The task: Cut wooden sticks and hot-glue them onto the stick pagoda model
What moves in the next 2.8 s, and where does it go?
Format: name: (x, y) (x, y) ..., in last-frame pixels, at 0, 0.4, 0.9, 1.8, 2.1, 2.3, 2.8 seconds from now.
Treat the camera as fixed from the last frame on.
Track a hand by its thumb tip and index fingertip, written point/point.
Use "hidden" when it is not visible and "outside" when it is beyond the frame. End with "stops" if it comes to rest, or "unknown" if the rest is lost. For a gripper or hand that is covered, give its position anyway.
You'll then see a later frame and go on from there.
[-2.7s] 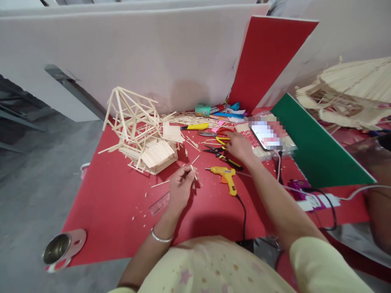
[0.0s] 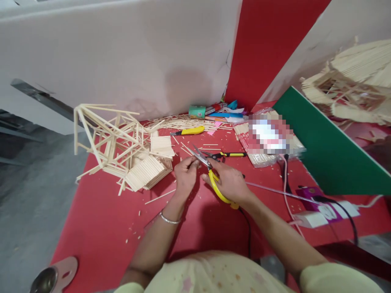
yellow-handled scissors: (212, 174) (211, 174) (213, 173) (205, 138) (206, 144) stops
short wooden stick: (194, 159) (192, 157) (193, 157) (187, 176) (180, 180) (180, 183) (169, 187)
left hand: (198, 161)/(201, 160) (197, 161)/(199, 160) (197, 160)/(200, 161) (189, 172)/(187, 175) (183, 180)/(181, 181) (182, 183)/(179, 183) (172, 193)/(172, 192)
right hand: (204, 174)/(208, 161) (203, 175)/(206, 161) (205, 174)/(207, 161) (209, 140)/(208, 130) (223, 161)/(222, 157) (235, 170)/(236, 168) (224, 194)/(234, 192)

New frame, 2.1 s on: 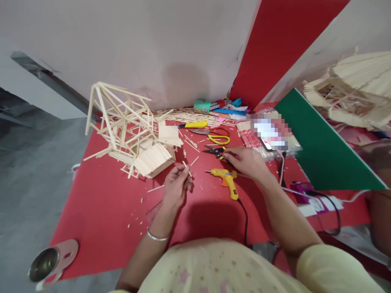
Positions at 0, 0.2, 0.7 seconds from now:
short wooden stick: (187, 168) (187, 171) (177, 174)
left hand: (191, 168)/(187, 170) (190, 171)/(186, 172) (181, 179)/(179, 180)
right hand: (228, 154)/(226, 151) (238, 163)/(238, 162) (226, 185)/(234, 185)

